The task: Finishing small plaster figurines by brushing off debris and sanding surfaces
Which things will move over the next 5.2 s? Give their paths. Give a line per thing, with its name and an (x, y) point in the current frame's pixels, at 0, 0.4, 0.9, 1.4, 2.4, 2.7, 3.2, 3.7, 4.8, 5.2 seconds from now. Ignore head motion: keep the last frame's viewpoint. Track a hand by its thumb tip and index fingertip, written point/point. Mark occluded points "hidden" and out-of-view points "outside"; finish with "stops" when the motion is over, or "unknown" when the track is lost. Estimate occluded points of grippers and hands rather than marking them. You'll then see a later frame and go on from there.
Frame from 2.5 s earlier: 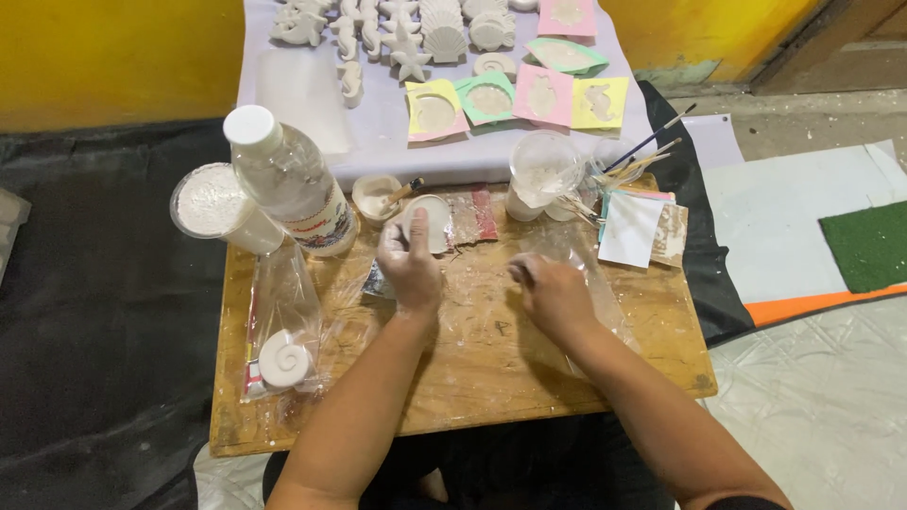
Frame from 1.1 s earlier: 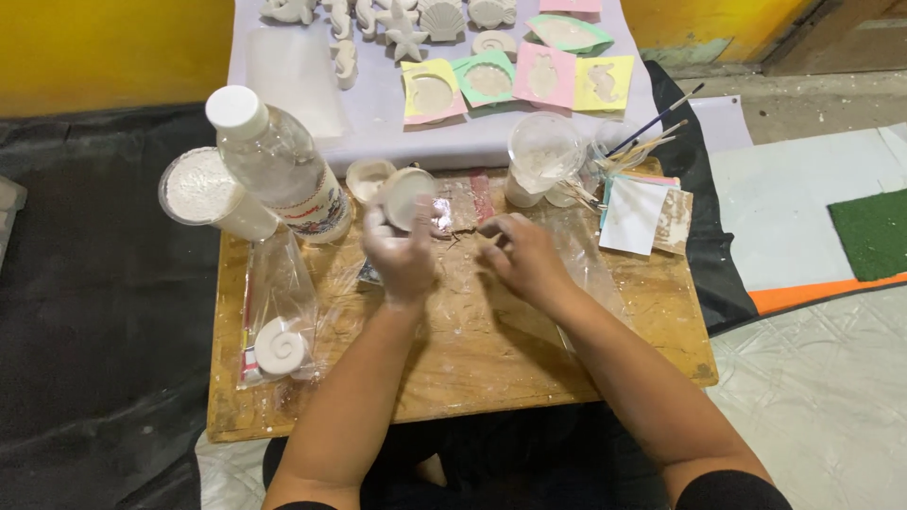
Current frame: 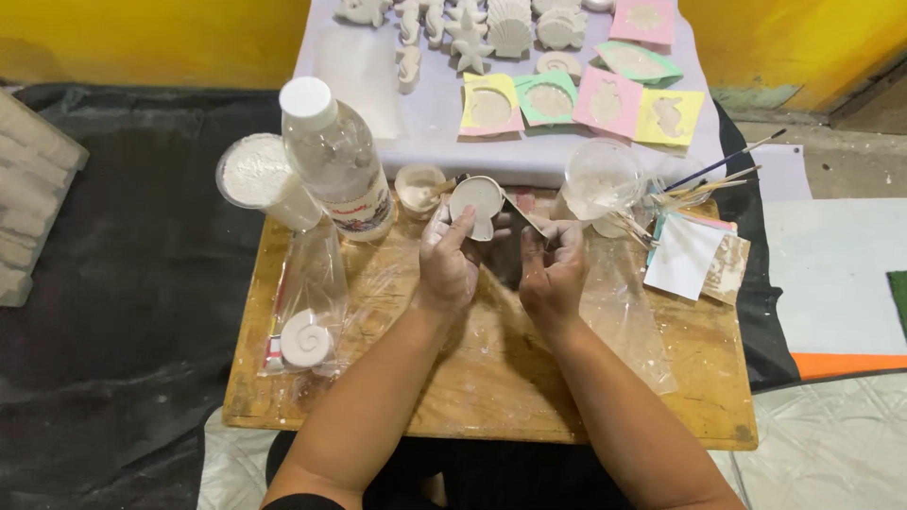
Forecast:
gray-green sandpaper piece: (514, 238) (519, 236) (536, 235) (507, 268) (517, 261) (519, 261) (536, 265) (548, 261) (538, 219) (538, 225)
left hand: (472, 209)/(475, 194) (472, 204)/(495, 196) (440, 195)/(477, 173) (455, 202)/(480, 177) (464, 203)/(483, 190) (460, 201)/(489, 189) (433, 190)/(469, 180) (477, 209)/(482, 175) (447, 200)/(434, 168) (439, 201)/(432, 168)
right hand: (534, 229)/(542, 242) (512, 256)/(516, 249) (519, 249)/(558, 198) (491, 302)/(489, 223) (493, 283)/(532, 186) (493, 282)/(533, 186) (521, 177)/(526, 231) (559, 231)/(544, 188) (554, 228)/(550, 194) (556, 226)/(551, 207)

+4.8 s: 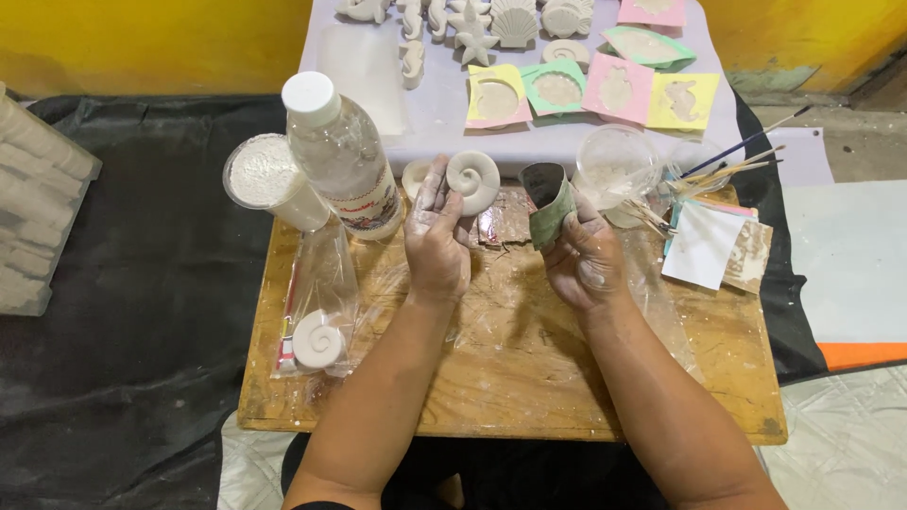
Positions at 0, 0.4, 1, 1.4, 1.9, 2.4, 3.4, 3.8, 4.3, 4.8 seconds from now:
white plaster spiral shell figurine: (472, 181) (471, 182) (466, 188) (469, 201) (463, 202) (460, 202) (489, 203) (498, 211) stops
gray-green sandpaper piece: (547, 205) (547, 212) (528, 225) (538, 215) (514, 228) (540, 237) (528, 234) (537, 234) stops
left hand: (453, 191)/(438, 160) (444, 192)/(436, 160) (442, 195)/(435, 170) (453, 190)/(463, 171) (438, 179)/(482, 167) (428, 180)/(486, 167) (499, 201)/(490, 203) (505, 209)/(497, 204) (507, 209)/(490, 192) (509, 209)/(493, 193)
right hand: (564, 216)/(559, 182) (567, 214)/(561, 195) (548, 228)/(545, 199) (563, 214)/(558, 203) (531, 232)/(538, 187) (552, 222)/(549, 228) (527, 229)/(539, 219) (531, 222)/(541, 223) stops

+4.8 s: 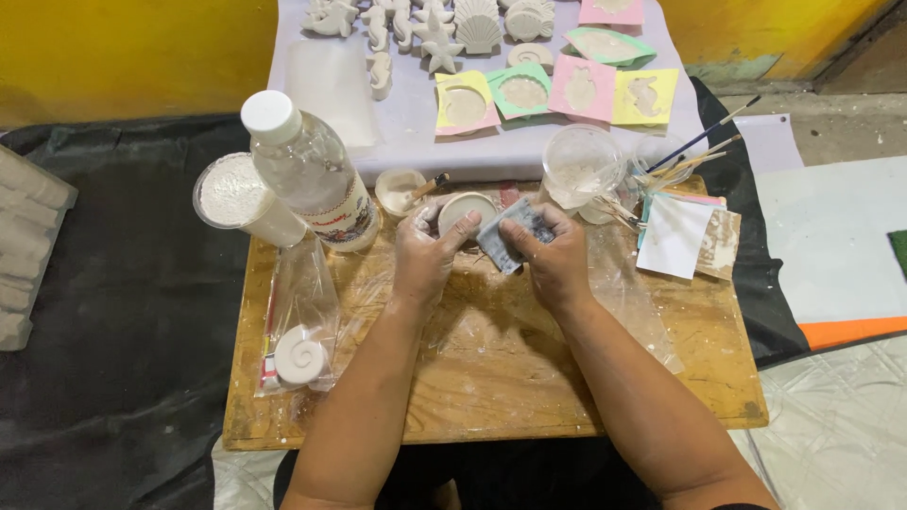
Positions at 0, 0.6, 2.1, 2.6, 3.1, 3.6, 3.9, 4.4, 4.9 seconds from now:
right hand: (501, 219)/(514, 225) (485, 231)/(501, 236) (493, 230)/(511, 231) (493, 231)/(511, 233) (494, 228)/(511, 230) (493, 225)/(509, 232) (498, 220)/(509, 228) stops

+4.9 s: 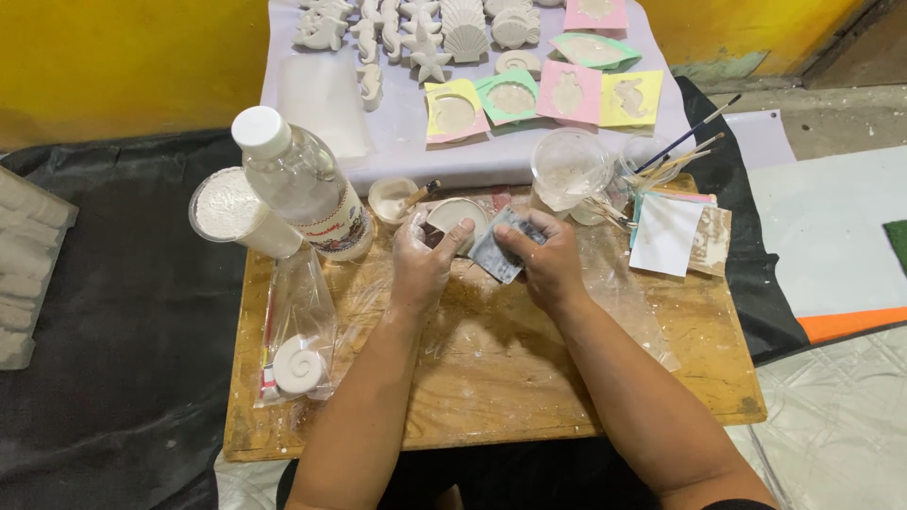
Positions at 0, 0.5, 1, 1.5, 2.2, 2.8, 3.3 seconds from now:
gray-green sandpaper piece: (506, 244) (502, 248) (501, 251) (499, 254) (495, 259) (502, 251) (502, 252)
left hand: (473, 221)/(455, 213) (473, 217)/(457, 216) (471, 218)/(460, 219) (474, 218)/(463, 216) (475, 216)/(462, 214) (474, 217)/(466, 216) (483, 223)/(472, 221)

